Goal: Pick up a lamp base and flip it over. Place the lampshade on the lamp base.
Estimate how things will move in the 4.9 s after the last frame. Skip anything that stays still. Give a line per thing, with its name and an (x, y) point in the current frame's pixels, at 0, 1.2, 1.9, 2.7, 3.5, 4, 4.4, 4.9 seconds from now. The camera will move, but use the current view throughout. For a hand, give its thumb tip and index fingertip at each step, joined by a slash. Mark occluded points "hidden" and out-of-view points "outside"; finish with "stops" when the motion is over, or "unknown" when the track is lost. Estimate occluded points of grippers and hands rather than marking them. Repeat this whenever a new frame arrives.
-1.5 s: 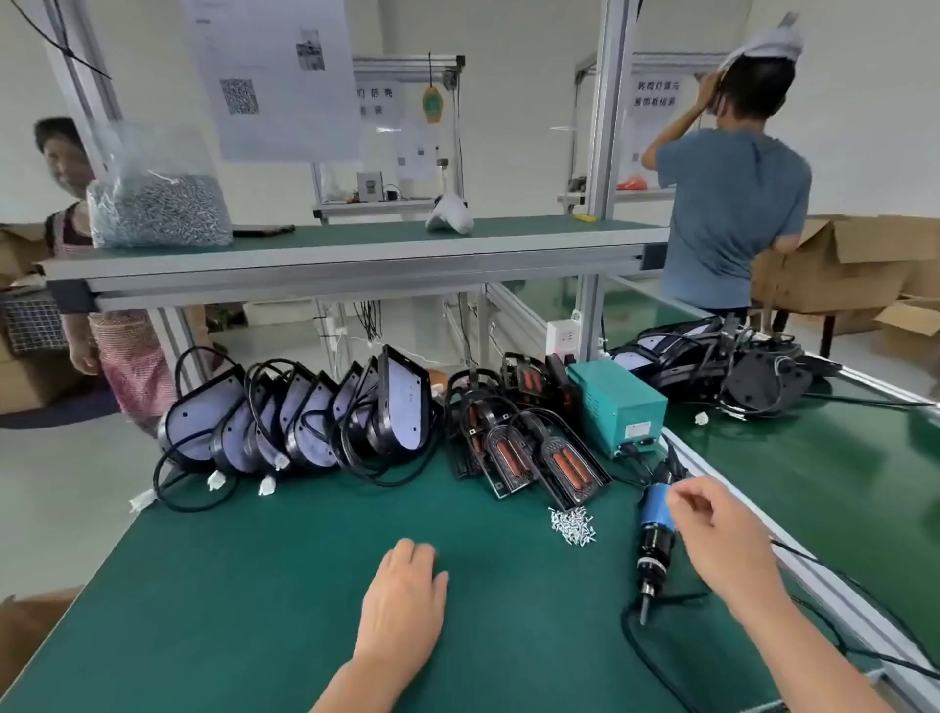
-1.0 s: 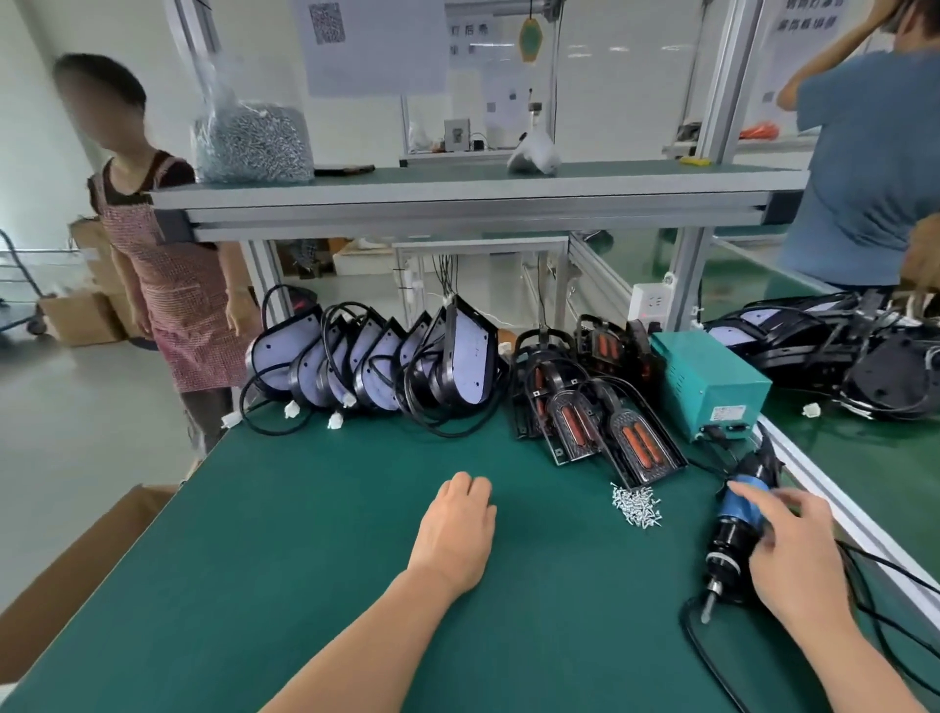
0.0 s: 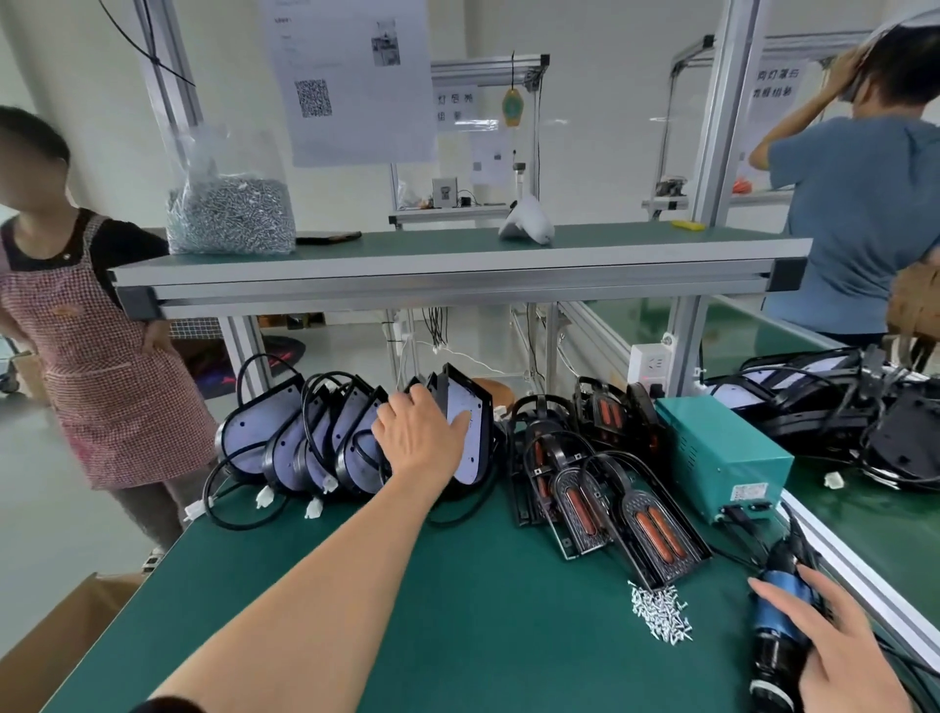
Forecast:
black lamp base with white LED panel and cable: (464, 426) (435, 416) (477, 558) (452, 563) (454, 593) (510, 627) (510, 657) (516, 669)
left hand: (464, 409)/(421, 401) (402, 444)/(396, 455) (438, 569)/(440, 580) (427, 588)/(435, 569) (426, 610)/(437, 573) (477, 614)/(458, 568) (483, 641)/(446, 672) (489, 662)/(466, 624)
right hand: (816, 663)/(750, 590) (684, 572)/(659, 525) (534, 622)/(507, 607) (542, 576)/(533, 536) (550, 571)/(532, 528) (593, 608)/(560, 602) (582, 597)/(556, 593) (649, 561)/(673, 528)

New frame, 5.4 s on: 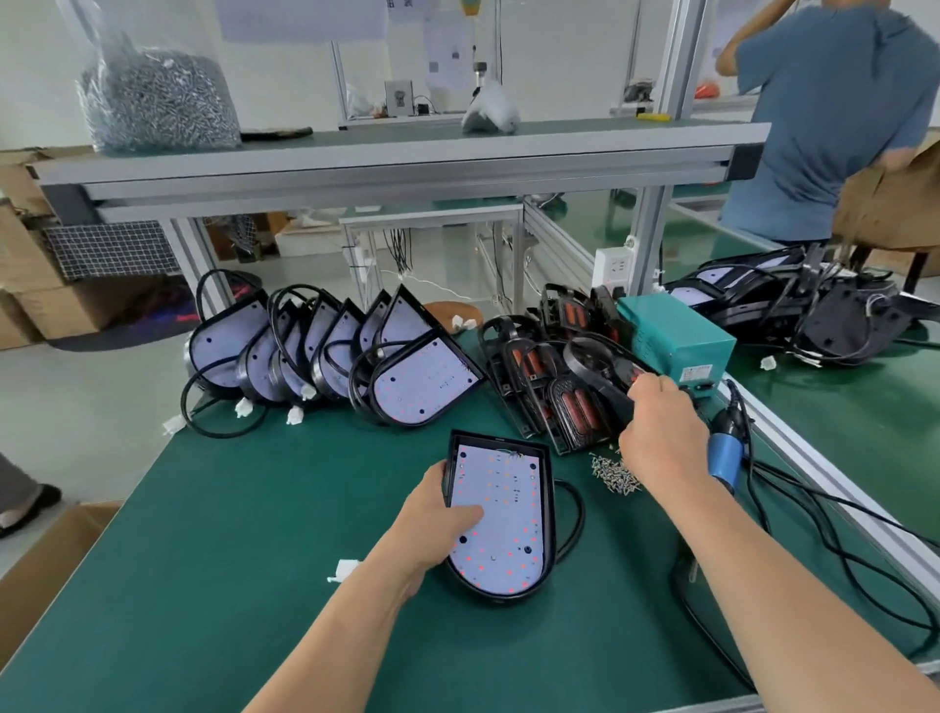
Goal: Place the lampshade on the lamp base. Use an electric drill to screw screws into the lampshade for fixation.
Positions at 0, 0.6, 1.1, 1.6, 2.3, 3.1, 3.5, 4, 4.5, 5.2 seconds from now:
black lamp base with white LED panel and cable: (499, 516) (505, 516) (503, 516) (508, 521) (510, 520) (506, 527) (514, 524) (518, 522) (523, 524) (530, 526)
black lampshade with two orange strips: (609, 375) (509, 491) (505, 486) (512, 492) (515, 494) (511, 500) (520, 495) (523, 493) (528, 495) (555, 513)
left hand: (485, 515)/(477, 477) (448, 444)/(487, 485) (491, 490)/(485, 475) (478, 457)/(460, 450) (445, 443)/(468, 457) (511, 504)/(476, 443) (512, 497)/(468, 436) (519, 493)/(473, 434) (509, 455)/(480, 422) (542, 446)/(552, 443)
right hand: (643, 423)/(638, 396) (584, 482)/(559, 487) (560, 472)/(532, 468) (542, 441)/(526, 436) (556, 437)/(527, 428) (517, 447)/(521, 443) (645, 428)/(638, 437) (619, 452)/(608, 453) (610, 446)/(612, 454) (537, 433)/(543, 437)

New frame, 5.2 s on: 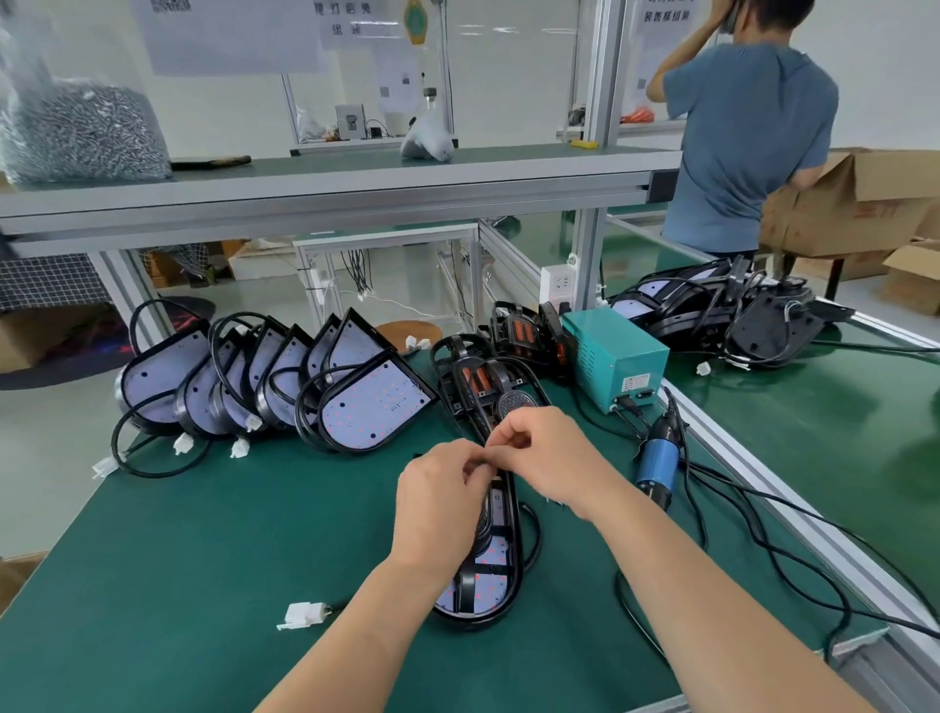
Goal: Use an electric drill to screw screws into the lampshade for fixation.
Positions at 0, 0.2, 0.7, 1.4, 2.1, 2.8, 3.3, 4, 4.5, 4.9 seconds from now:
blue and black electric screwdriver: (658, 466) (658, 466) (656, 464) (691, 414) (632, 348) (630, 356) (631, 358) (634, 363) stops
small silver screw: hidden hidden hidden hidden (505, 485) (498, 474) stops
left hand: (486, 464)/(496, 460) (487, 468)/(485, 473) (489, 477)/(479, 506) (515, 490)/(527, 501) (498, 480)/(500, 473) (495, 486)/(497, 478) (499, 480)/(498, 473) (493, 484)/(493, 476) (494, 476)/(500, 472) (502, 484)/(507, 480)
right hand: (482, 451)/(487, 455) (485, 464)/(490, 467) (618, 471)/(681, 472) (683, 392)/(668, 407) (614, 303)/(608, 309) (611, 310)/(622, 315) (620, 309)/(627, 316) (622, 312)/(631, 315) (641, 307)/(645, 322) (632, 312)/(635, 321)

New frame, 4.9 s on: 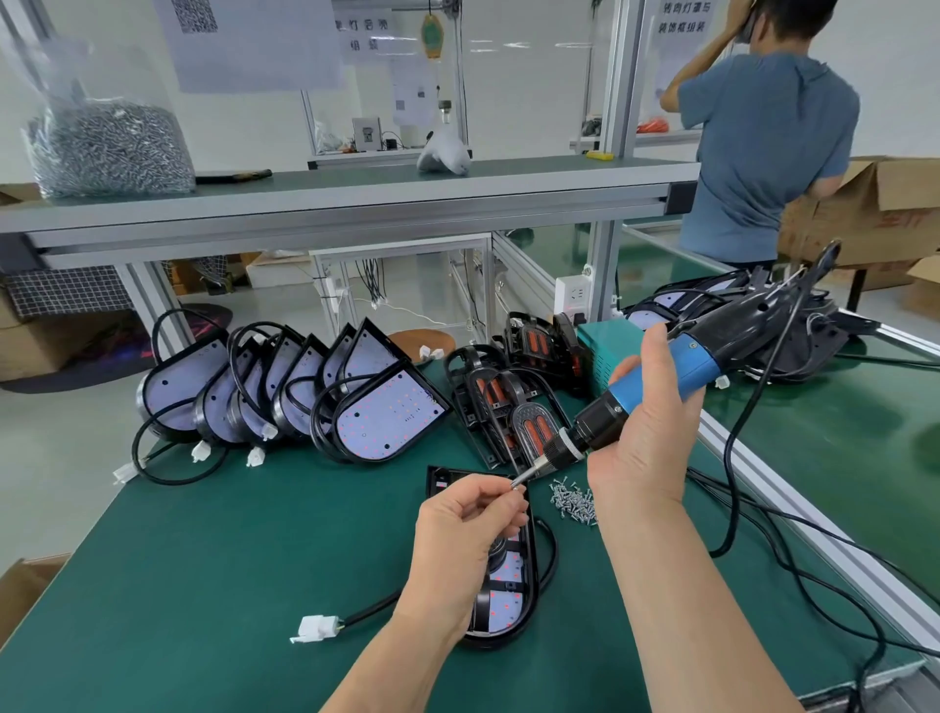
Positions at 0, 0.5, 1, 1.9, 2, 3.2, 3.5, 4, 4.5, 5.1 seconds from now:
black lamp base with white LED panel and cable: (488, 560) (488, 560) (488, 560) (491, 558) (489, 559) (492, 558) (493, 558) (488, 556) (493, 543) (489, 533)
black lampshade with two orange strips: (498, 548) (498, 548) (498, 548) (487, 525) (487, 525) (488, 527) (488, 527) (486, 527) (499, 520) (492, 503)
blue and black electric screwdriver: (661, 376) (665, 378) (662, 389) (593, 371) (586, 377) (555, 371) (546, 370) (595, 356) (736, 464) (758, 479)
left hand: (517, 499)/(523, 496) (518, 502)/(523, 498) (514, 505)/(526, 501) (495, 512)/(451, 500) (496, 511)/(450, 499) (486, 517)/(459, 489) (487, 515)/(458, 488) (489, 512)/(458, 490) (516, 473)/(484, 429) (603, 515)/(591, 500)
right hand: (653, 327)/(656, 337) (653, 329)/(659, 341) (642, 340)/(643, 346) (564, 339)/(580, 346) (554, 348)/(570, 355) (524, 347)/(540, 351) (515, 360)/(530, 367) (565, 318)/(580, 311) (739, 423)/(744, 437) (762, 440)/(756, 451)

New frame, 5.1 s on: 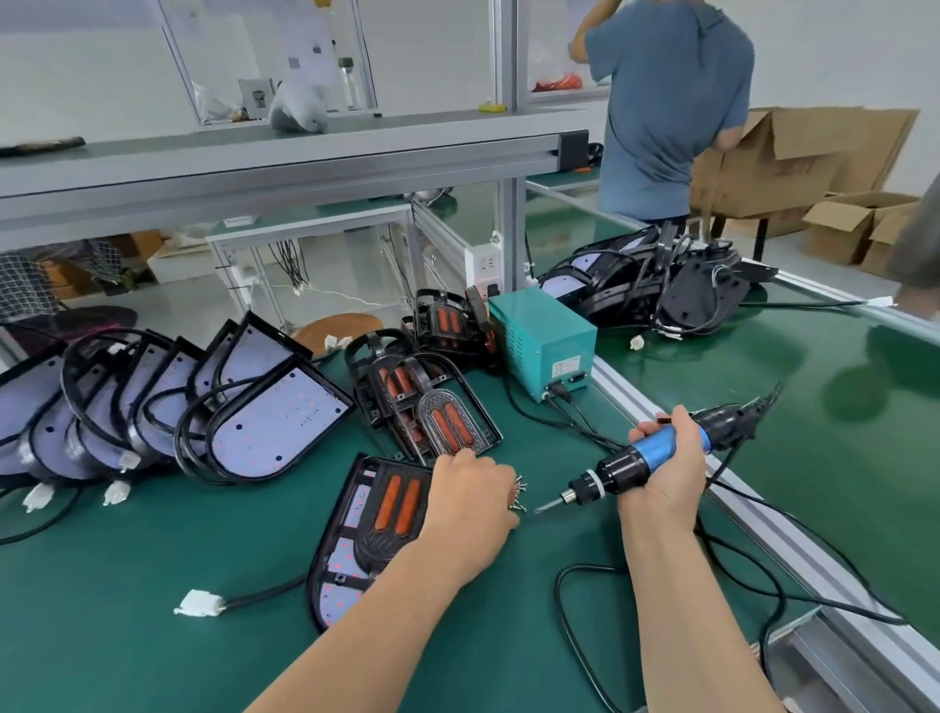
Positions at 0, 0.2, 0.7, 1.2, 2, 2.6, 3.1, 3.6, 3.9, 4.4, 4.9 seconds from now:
black lamp base with white LED panel and cable: (374, 547) (374, 547) (374, 547) (374, 547) (374, 547) (374, 547) (374, 547) (374, 547) (374, 547) (393, 558) (382, 562)
black lampshade with two orange strips: (392, 520) (392, 520) (392, 520) (392, 520) (392, 520) (392, 520) (392, 520) (392, 520) (392, 520) (388, 528) (378, 534)
blue and black electric screwdriver: (665, 445) (665, 445) (663, 436) (615, 408) (576, 410) (575, 411) (577, 412) (565, 407) (558, 409) (490, 436) (474, 442)
small silver screw: hidden hidden (511, 492) (464, 512) (436, 527) (437, 528) (441, 532) (434, 533) (431, 535) (404, 594) (404, 597)
left hand: (517, 503)/(506, 487) (506, 495)/(503, 492) (504, 491)/(506, 480) (457, 517)/(464, 478) (425, 534)/(440, 488) (428, 538)/(441, 493) (430, 539)/(441, 500) (424, 539)/(426, 490) (378, 519)/(340, 473) (398, 534)/(356, 541) (397, 533)/(365, 531)
right hand: (668, 405)/(662, 417) (665, 405)/(661, 418) (660, 394)/(657, 411) (605, 359)/(611, 371) (566, 360)/(572, 371) (565, 362)/(571, 373) (565, 363)/(570, 374) (547, 362)/(558, 374) (542, 363)/(551, 378) (458, 400)/(472, 399) (441, 401)/(457, 402)

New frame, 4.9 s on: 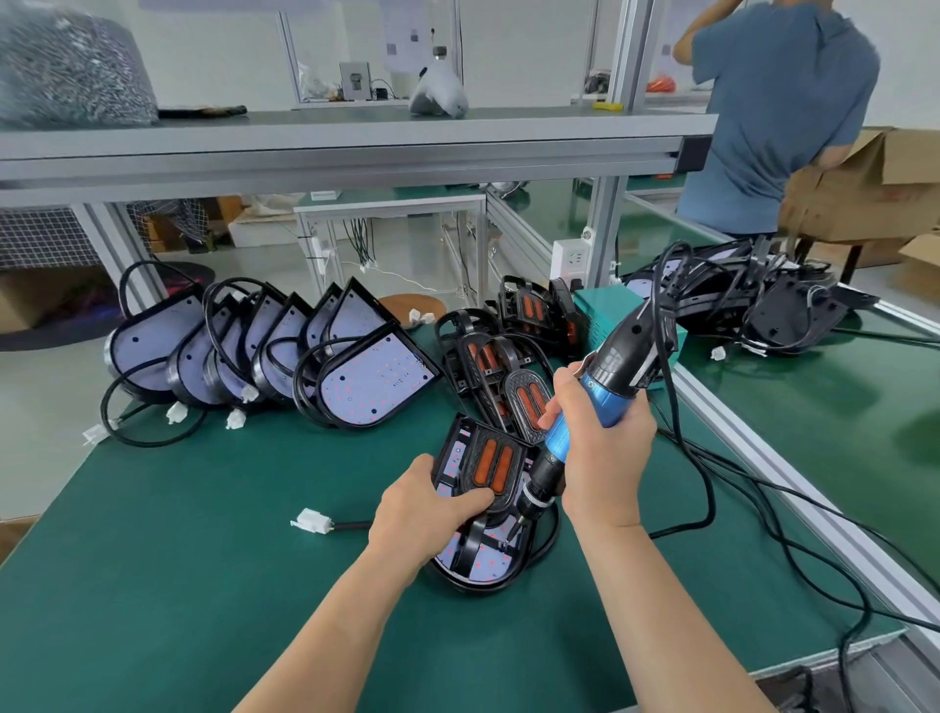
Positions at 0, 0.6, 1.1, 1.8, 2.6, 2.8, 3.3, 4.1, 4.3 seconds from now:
black lampshade with two orange strips: (489, 481) (488, 480) (489, 484) (503, 502) stops
blue and black electric screwdriver: (586, 413) (573, 416) (555, 431) (752, 424) (753, 454) (749, 453) (743, 370) (667, 359) (655, 358)
small silver screw: hidden hidden hidden hidden hidden hidden (576, 447) (519, 460) (510, 464)
left hand: (494, 486)/(456, 484) (492, 486)/(457, 486) (492, 486)/(460, 483) (499, 487)/(467, 464) (594, 472)/(603, 478) (605, 461)/(611, 468) (578, 463)/(579, 453) (522, 471)/(519, 457) (508, 475)/(509, 461)
right hand: (560, 371)/(572, 375) (543, 380)/(558, 388) (514, 404)/(523, 409) (766, 381)/(755, 391) (781, 416)/(739, 413) (777, 411)/(741, 414) (756, 316)/(744, 337) (661, 307)/(660, 322) (648, 307)/(647, 323)

